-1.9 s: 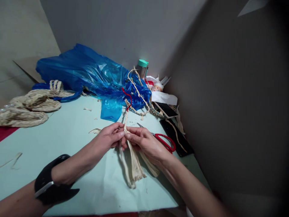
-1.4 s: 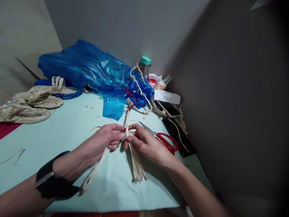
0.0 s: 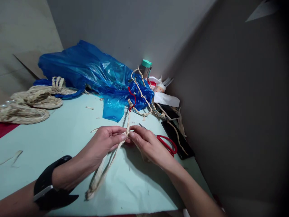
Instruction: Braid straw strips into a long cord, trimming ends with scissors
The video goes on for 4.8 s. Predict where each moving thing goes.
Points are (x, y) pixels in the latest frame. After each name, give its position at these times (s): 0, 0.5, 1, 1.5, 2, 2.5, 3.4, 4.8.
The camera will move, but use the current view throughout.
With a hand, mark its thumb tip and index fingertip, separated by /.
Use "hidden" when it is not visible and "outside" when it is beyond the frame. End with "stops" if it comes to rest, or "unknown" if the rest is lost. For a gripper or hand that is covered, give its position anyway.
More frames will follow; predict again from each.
red-handled scissors: (163, 142) (163, 142) (163, 142) (163, 142) (163, 142) (163, 142) (163, 142) (157, 136)
left hand: (130, 136)/(130, 133) (126, 136)/(126, 139) (131, 148)/(131, 155) (134, 140)/(127, 138) (129, 135)/(127, 137) (129, 137)/(126, 139) (129, 137)/(128, 136) (128, 136)/(127, 133)
right hand: (131, 131)/(129, 136) (129, 137)/(134, 147) (130, 138)/(136, 148) (131, 137)/(138, 147) (131, 140)/(130, 150) (133, 141)/(134, 147) (128, 137)/(130, 146) (156, 140)/(156, 139)

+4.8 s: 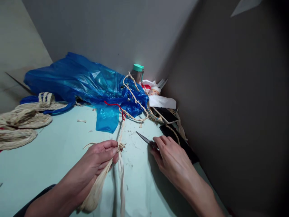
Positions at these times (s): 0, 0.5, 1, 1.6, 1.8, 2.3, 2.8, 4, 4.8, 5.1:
red-handled scissors: (154, 145) (155, 144) (143, 164) (132, 161) (132, 161) (136, 167) (157, 133) stops
left hand: (122, 150)/(122, 145) (119, 149)/(119, 144) (119, 147)/(118, 139) (117, 149)/(117, 142) (119, 149)/(119, 145) (121, 150)/(117, 154) (120, 148)/(120, 148) (124, 152)/(119, 144) (122, 156)/(118, 164) (128, 172)/(125, 180)
right hand: (155, 149)/(155, 147) (157, 149)/(157, 140) (145, 179)/(140, 147) (137, 169)/(132, 144) (139, 166)/(132, 149) (140, 166)/(133, 154) (160, 139)/(160, 130) (120, 153)/(123, 162) (123, 152)/(130, 166) (123, 154)/(122, 167)

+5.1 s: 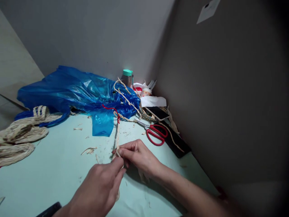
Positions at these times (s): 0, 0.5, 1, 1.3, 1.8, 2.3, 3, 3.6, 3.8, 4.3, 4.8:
left hand: (125, 169)/(123, 177) (119, 147)/(117, 151) (121, 152)/(119, 164) (121, 152)/(116, 167) (119, 148)/(120, 159) (119, 149)/(124, 156) (121, 150)/(120, 159) (119, 150)/(121, 157) (118, 151)/(119, 159) (118, 153)/(120, 160) (119, 154)/(123, 158)
right hand: (119, 153)/(119, 165) (115, 150)/(117, 164) (122, 155)/(123, 164) (122, 155)/(121, 159) (117, 166)/(112, 170) (118, 159)/(116, 159) (125, 142)/(124, 141) (147, 135)/(144, 135) (123, 153)/(117, 146) (124, 146)/(121, 150) (122, 156)/(121, 155)

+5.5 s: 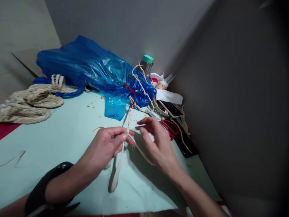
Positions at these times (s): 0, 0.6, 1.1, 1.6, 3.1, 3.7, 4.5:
braided straw cord with loose strips: (128, 131) (131, 135) (132, 136) (132, 135) (128, 139) stops
left hand: (130, 134)/(133, 141) (134, 140)/(130, 130) (130, 142)/(126, 151) (132, 153)/(132, 160) (130, 141)/(127, 151) (129, 140)/(132, 144) (130, 141)/(127, 139)
right hand: (140, 130)/(140, 128) (131, 138)/(134, 150) (132, 140)/(130, 147) (133, 140)/(134, 150) (133, 145)/(130, 151) (125, 167)/(121, 168) (128, 157)/(131, 155)

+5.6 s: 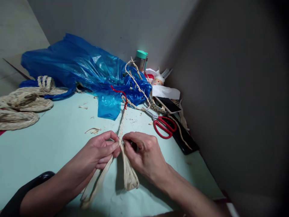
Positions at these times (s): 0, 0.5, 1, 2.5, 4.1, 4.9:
braided straw cord with loose strips: (120, 140) (118, 136) (115, 132) (115, 130) (122, 137) (117, 144)
red-handled scissors: (160, 123) (160, 123) (154, 121) (142, 143) (164, 124) (164, 124)
right hand: (126, 143)/(120, 146) (130, 135)/(127, 134) (161, 127)/(159, 122) (145, 141)/(138, 134) (116, 143)/(115, 148) (124, 157)/(123, 158)

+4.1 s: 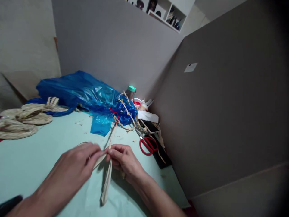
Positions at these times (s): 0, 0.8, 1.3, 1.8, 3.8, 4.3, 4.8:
braided straw cord with loose strips: (110, 148) (104, 155) (103, 153) (106, 155) (105, 153) (107, 154) (106, 159)
left hand: (106, 159)/(102, 165) (106, 159)/(103, 169) (107, 159)/(107, 161) (99, 158)/(98, 164) (107, 161)/(104, 165) unknown
right hand: (106, 151)/(103, 156) (108, 168)/(107, 170) (112, 151)/(109, 153) (105, 157)/(109, 171) (106, 158)/(101, 158) (104, 159)/(99, 165) (101, 163)/(99, 165)

